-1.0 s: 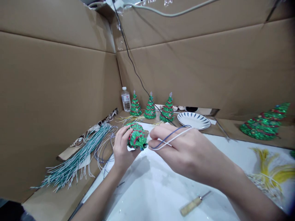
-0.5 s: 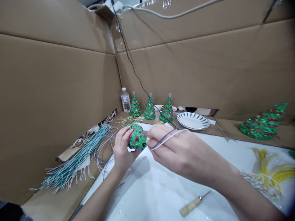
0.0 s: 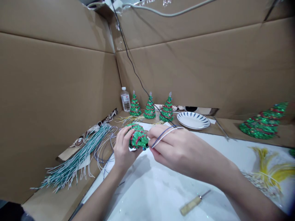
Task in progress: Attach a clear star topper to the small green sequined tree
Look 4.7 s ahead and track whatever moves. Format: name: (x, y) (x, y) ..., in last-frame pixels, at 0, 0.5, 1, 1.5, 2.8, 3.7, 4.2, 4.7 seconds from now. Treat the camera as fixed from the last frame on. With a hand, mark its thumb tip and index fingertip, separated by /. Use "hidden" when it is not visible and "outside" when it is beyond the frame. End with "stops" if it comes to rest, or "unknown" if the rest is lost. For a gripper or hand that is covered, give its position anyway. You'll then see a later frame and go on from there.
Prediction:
small green sequined tree: (138, 137) (139, 137) (139, 138) (140, 139) (145, 144) (146, 145) (145, 145) (144, 143)
clear star topper with wires: hidden hidden hidden (168, 162) (161, 160) (168, 156) (164, 156) (167, 160)
left hand: (142, 143)/(135, 130) (142, 143)/(137, 130) (142, 144)/(137, 130) (144, 144)/(138, 130) (150, 152)/(144, 132) (152, 156)/(146, 134) (150, 154)/(145, 132) (149, 152)/(144, 133)
right hand: (159, 146)/(156, 148) (159, 144)/(158, 147) (158, 146)/(158, 150) (155, 140)/(153, 144) (147, 136)/(154, 146) (150, 132)/(153, 143) (149, 135)/(150, 145) (150, 124)/(137, 127)

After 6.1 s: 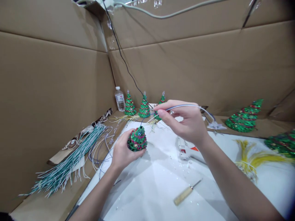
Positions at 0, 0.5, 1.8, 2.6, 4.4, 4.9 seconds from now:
small green sequined tree: (137, 139) (138, 140) (140, 141) (139, 142) hidden (163, 141)
clear star topper with wires: (215, 125) (227, 151) (180, 160) (179, 148) (204, 93) (189, 100)
right hand: (160, 112)/(160, 122) (154, 121)/(151, 126) (147, 129)/(144, 130) (144, 128)/(140, 130) (206, 78)/(204, 90) (191, 84)/(186, 102)

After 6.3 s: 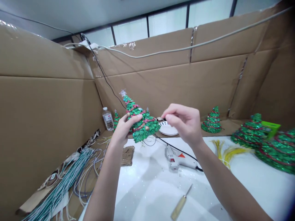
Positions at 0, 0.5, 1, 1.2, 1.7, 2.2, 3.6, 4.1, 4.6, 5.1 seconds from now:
small green sequined tree: (140, 121) (131, 117) (133, 118) (133, 119) (127, 118) (139, 137) (151, 175) stops
clear star topper with wires: (123, 93) (110, 97) (112, 100) (113, 100) (107, 100) (129, 105) (146, 145) (147, 151) (146, 148) (146, 148)
white hot glue gun: (180, 161) (180, 161) (180, 161) (180, 161) (180, 161) (180, 161) (179, 166) (173, 160) (185, 152) (186, 174)
left hand: (141, 116)/(140, 114) (128, 108)/(131, 110) (126, 108)/(130, 110) (127, 108)/(132, 111) (119, 106)/(125, 109) (145, 138)/(142, 130) (154, 190)/(149, 158) (153, 152)/(151, 149) (149, 148)/(147, 151) (149, 143)/(144, 149)
right hand: (166, 115)/(163, 119) (144, 133)/(145, 126) (147, 127)/(144, 119) (146, 129)/(147, 130) (147, 135)/(156, 140) (168, 184)/(154, 178) (187, 170)/(178, 163) (180, 164)/(179, 159) (190, 156)/(187, 151) (184, 169)/(181, 168)

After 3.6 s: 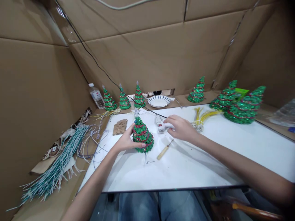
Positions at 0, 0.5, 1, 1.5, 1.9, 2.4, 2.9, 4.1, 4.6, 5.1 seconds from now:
white hot glue gun: (164, 126) (160, 124) (168, 113) (163, 122) (160, 125) (160, 125) (161, 126) stops
left hand: (144, 144)/(140, 123) (141, 112)/(140, 111) (138, 110)/(137, 114) (138, 108)/(134, 113) (139, 108)/(133, 113) (138, 108)/(132, 113) (138, 109)/(132, 113) (137, 109)/(137, 113) (137, 110)/(136, 109) (137, 109)/(137, 110)
right hand: (170, 129)/(164, 125) (166, 127)/(165, 124) (173, 118)/(171, 115) (167, 125)/(165, 125) (165, 126)/(163, 128) stops

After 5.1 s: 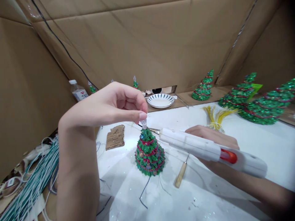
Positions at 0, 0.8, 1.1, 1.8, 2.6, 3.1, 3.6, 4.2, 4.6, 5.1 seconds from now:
clear star topper with wires: (144, 123) (144, 123) (143, 123) (144, 122) (143, 121) (146, 121) (149, 123) (150, 123) stops
white hot glue gun: (208, 150) (209, 150) (208, 150) (207, 149) (206, 145) (189, 126) (196, 129) (192, 133) (194, 134) (193, 135)
left hand: (148, 117)/(146, 118) (148, 119)/(147, 118) (146, 119)/(147, 118) (144, 119)/(152, 117) (143, 116)/(146, 119) (142, 114)/(146, 117) (143, 115)/(144, 119) (145, 115)/(141, 119) (145, 115)/(142, 118) (147, 114)/(146, 118)
right hand: (190, 142)/(188, 145) (191, 142)/(188, 145) (190, 142)/(188, 145) (189, 141)/(188, 144) (188, 139)/(188, 142) (186, 131)/(189, 131) (184, 136)/(178, 131) (182, 143)/(173, 134) (184, 145)/(175, 137) (183, 145)/(177, 139)

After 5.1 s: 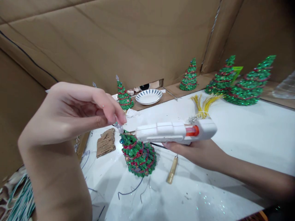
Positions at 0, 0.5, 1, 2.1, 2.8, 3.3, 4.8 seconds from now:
white hot glue gun: (173, 131) (180, 117) (170, 118) (159, 131) (173, 114) (173, 124) (190, 108)
right hand: (164, 143)/(157, 139) (169, 127)/(166, 125) (165, 125)/(172, 126) (172, 131)/(165, 127) (176, 127)/(173, 122) (177, 137)/(182, 137) (190, 125)/(183, 123)

